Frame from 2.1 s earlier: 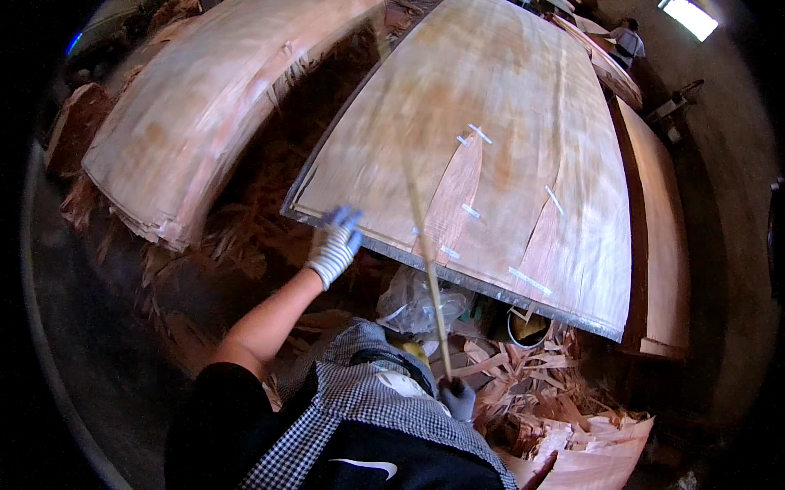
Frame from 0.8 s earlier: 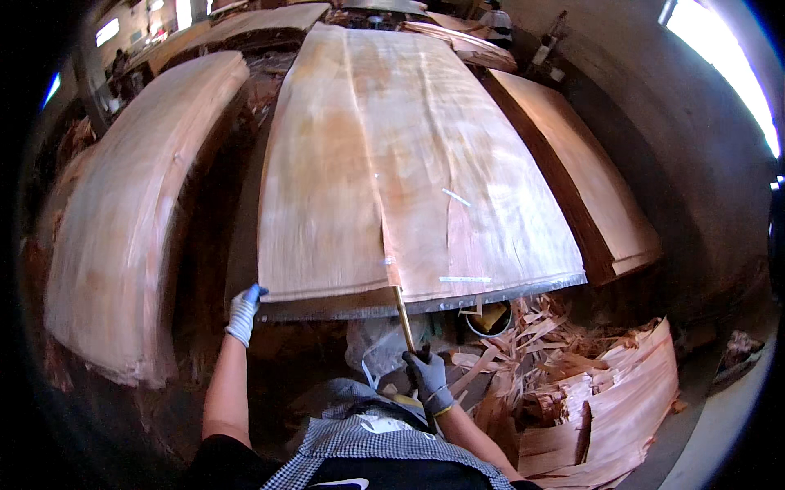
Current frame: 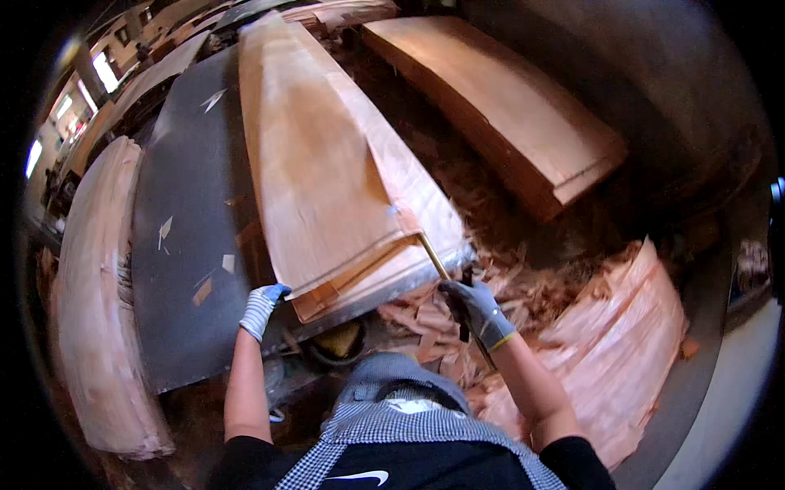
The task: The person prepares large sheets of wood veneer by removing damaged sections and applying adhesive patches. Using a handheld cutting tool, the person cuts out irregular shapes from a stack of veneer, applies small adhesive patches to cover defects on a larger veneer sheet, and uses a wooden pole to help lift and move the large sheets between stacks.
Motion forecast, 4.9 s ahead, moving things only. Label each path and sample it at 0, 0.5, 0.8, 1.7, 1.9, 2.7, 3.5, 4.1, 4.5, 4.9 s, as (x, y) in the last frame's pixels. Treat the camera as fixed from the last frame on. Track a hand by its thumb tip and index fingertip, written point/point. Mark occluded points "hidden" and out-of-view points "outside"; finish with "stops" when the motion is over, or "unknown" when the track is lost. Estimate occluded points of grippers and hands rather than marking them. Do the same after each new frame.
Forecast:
large veneer sheet with taped patches: (337, 171) (460, 116) (502, 111) (556, 90) (555, 94) (551, 108) (542, 111) (546, 141) (555, 147) (556, 153)
black-handled cutting knife: (461, 318) (608, 198) (630, 184) (657, 122) (651, 125) hidden hidden hidden hidden hidden
left hand: (292, 287)/(295, 291) (475, 229)/(475, 235) (528, 208)/(524, 215) (540, 211)/(543, 216) (547, 205)/(543, 211) (547, 202)/(541, 206) (540, 209)/(533, 215) (546, 202)/(543, 210) (542, 206)/(540, 212) (541, 213)/(540, 217)
right hand: (453, 283)/(453, 291) (601, 200)/(598, 203) (622, 184)/(621, 186) (652, 126)/(653, 127) (645, 129)/(646, 129) (619, 157)/(619, 156) (618, 153)/(618, 151) (617, 162)/(616, 162) (620, 169)/(618, 166) (616, 173)/(614, 168)

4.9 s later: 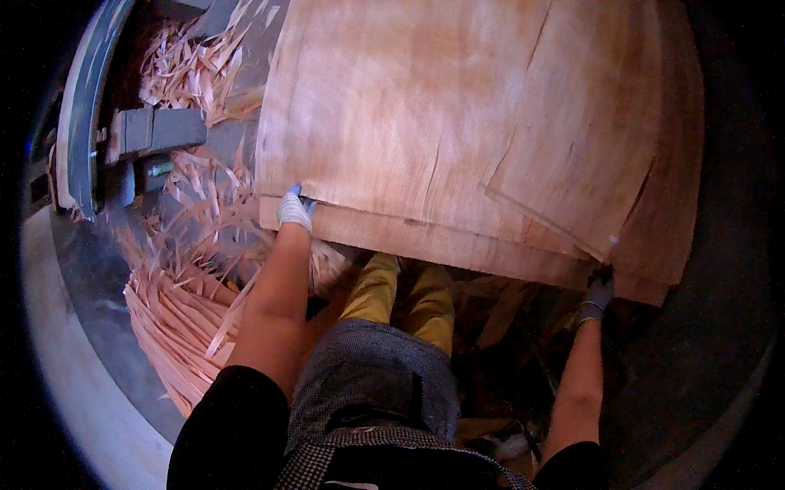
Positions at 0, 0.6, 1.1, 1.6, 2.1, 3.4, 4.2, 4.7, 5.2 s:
long bamboo pole: hidden (540, 305) (610, 249) (662, 195) (630, 174) (618, 122) (598, 108) (592, 122) (608, 127)
large veneer sheet with taped patches: (466, 104) (499, 69) (497, 31) (505, 63) (496, 57) stops
narrow veneer scrap strip: hidden hidden hidden hidden hidden hidden (525, 145) (516, 165) (502, 196)
left hand: (296, 181)/(301, 185) (405, 228)/(403, 223) (433, 224)/(436, 203) (431, 214)/(427, 193) (551, 217)/(550, 212) (497, 269)/(496, 250) (507, 219)/(505, 213) (510, 238)/(507, 228) (502, 253)/(491, 249)
right hand: (600, 274)/(610, 263) (512, 347)/(519, 336) (587, 267)/(586, 266) (616, 322)/(615, 322) (578, 329)/(595, 318) (593, 315)/(595, 311) (582, 332)/(585, 331) stops

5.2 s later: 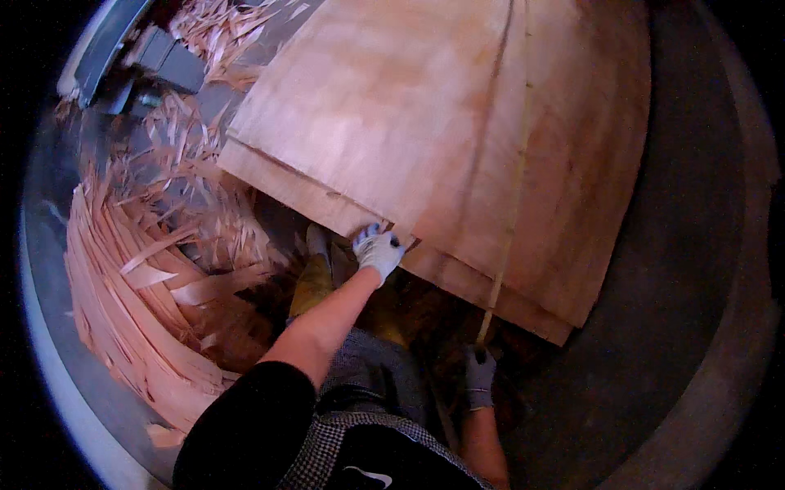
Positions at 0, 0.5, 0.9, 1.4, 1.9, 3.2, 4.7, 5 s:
long bamboo pole: (521, 165) (551, 90) (452, 15) outside outside hidden hidden hidden
narrow veneer scrap strip: (411, 202) (236, 283) (226, 259) (226, 259) hidden hidden hidden hidden
left hand: (399, 252)/(392, 248) (239, 308)/(234, 309) (249, 295)/(250, 291) (176, 258)/(181, 251) (97, 125)/(102, 113) (51, 147)/(53, 147) unknown
right hand: (468, 348)/(475, 345) (490, 338)/(491, 339) (433, 244)/(434, 258) (232, 99)/(233, 117) (112, 74)/(114, 84) unknown

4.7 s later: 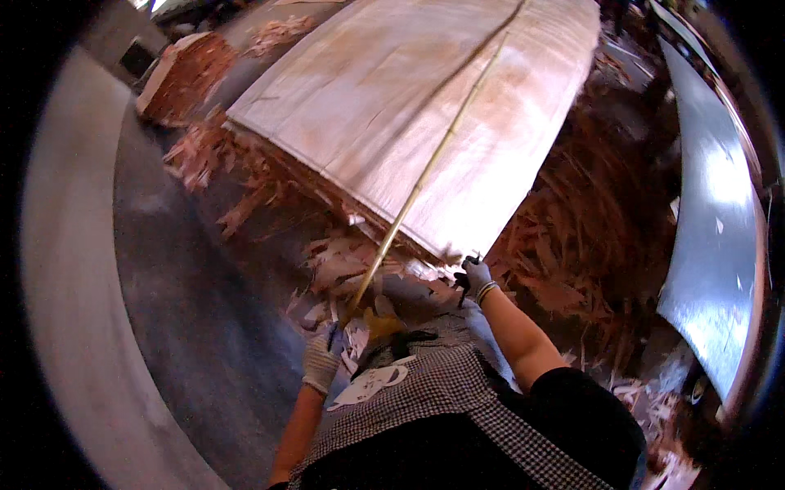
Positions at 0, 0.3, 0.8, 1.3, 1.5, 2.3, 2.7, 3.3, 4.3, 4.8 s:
long bamboo pole: (432, 162) (405, 135) (426, 92) (426, 92) (330, 197) (360, 210) (390, 210) hidden hidden hidden
large veneer sheet with open cracks: (429, 104) (429, 104) (396, 88) (368, 78) (326, 77) (252, 71) (260, 75) (264, 64) (574, 150) (741, 209)
black-handled cutting knife: (462, 287) (456, 285) hidden hidden hidden (321, 191) (319, 190) (375, 262) (532, 435) hidden
left hand: (337, 337)/(332, 328) (336, 248)/(342, 253) (371, 219)/(373, 193) (335, 138)/(341, 147) (302, 123)/(310, 131) (294, 193)/(304, 201) (305, 205)/(318, 209) (262, 145)/(274, 145) (418, 215)/(427, 221) (602, 271)/(602, 273)
right hand: (458, 262)/(457, 260) (460, 265)/(460, 265) (460, 273)/(470, 275) (357, 246)/(360, 241) (326, 226)/(329, 218) (330, 153)/(337, 160) (341, 145)/(341, 155) (399, 228)/(395, 237) (567, 415)/(562, 420) (674, 416)/(671, 420)

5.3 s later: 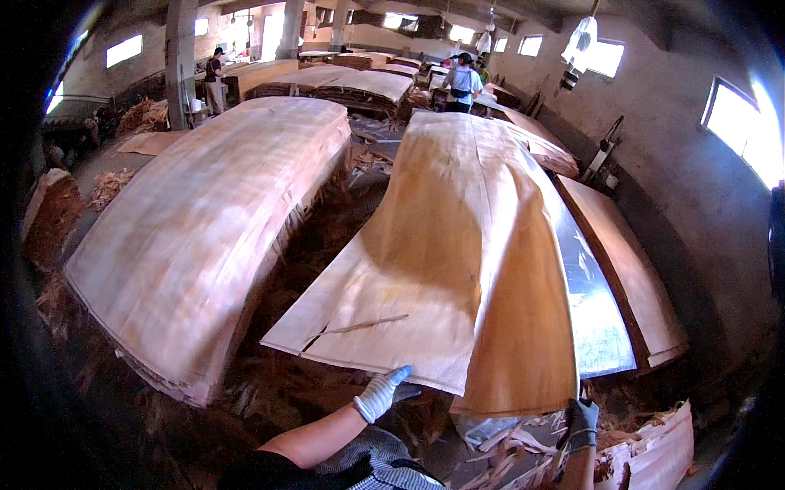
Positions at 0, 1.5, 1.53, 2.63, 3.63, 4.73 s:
long bamboo pole: hidden (577, 384) (581, 385) (554, 296) (534, 255) (534, 255)
large veneer sheet with open cracks: (454, 251) (504, 268) (508, 266) (530, 281) (472, 253) (472, 253)
left hand: (406, 369)/(411, 366) (455, 371)/(449, 375) (456, 370)/(450, 374) (458, 377)/(454, 381) (516, 410)/(513, 412) (606, 447)/(605, 444)
right hand: (571, 401)/(573, 404) (582, 393)/(583, 396) (585, 392)/(585, 395) (565, 407)/(564, 412) (575, 454)/(573, 448) (601, 461)/(599, 460)

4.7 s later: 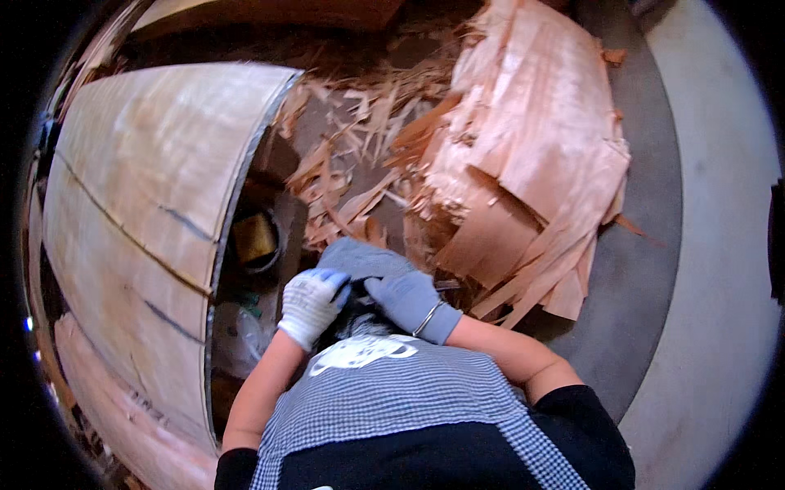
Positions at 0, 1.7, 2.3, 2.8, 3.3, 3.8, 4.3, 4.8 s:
left hand: (348, 290)/(343, 282) (294, 332)/(301, 309) (280, 371)/(288, 362) (283, 353)/(287, 349) (282, 352)/(285, 349) (278, 360)/(281, 357) (266, 389)/(268, 384) (183, 423)/(183, 411)
right hand: (377, 293)/(376, 287) (361, 167)/(348, 172) (273, 265)/(272, 270) (247, 294)/(253, 298) (255, 310)/(264, 316) (243, 319)/(246, 318) (244, 347)/(241, 340) (210, 398)/(205, 391)

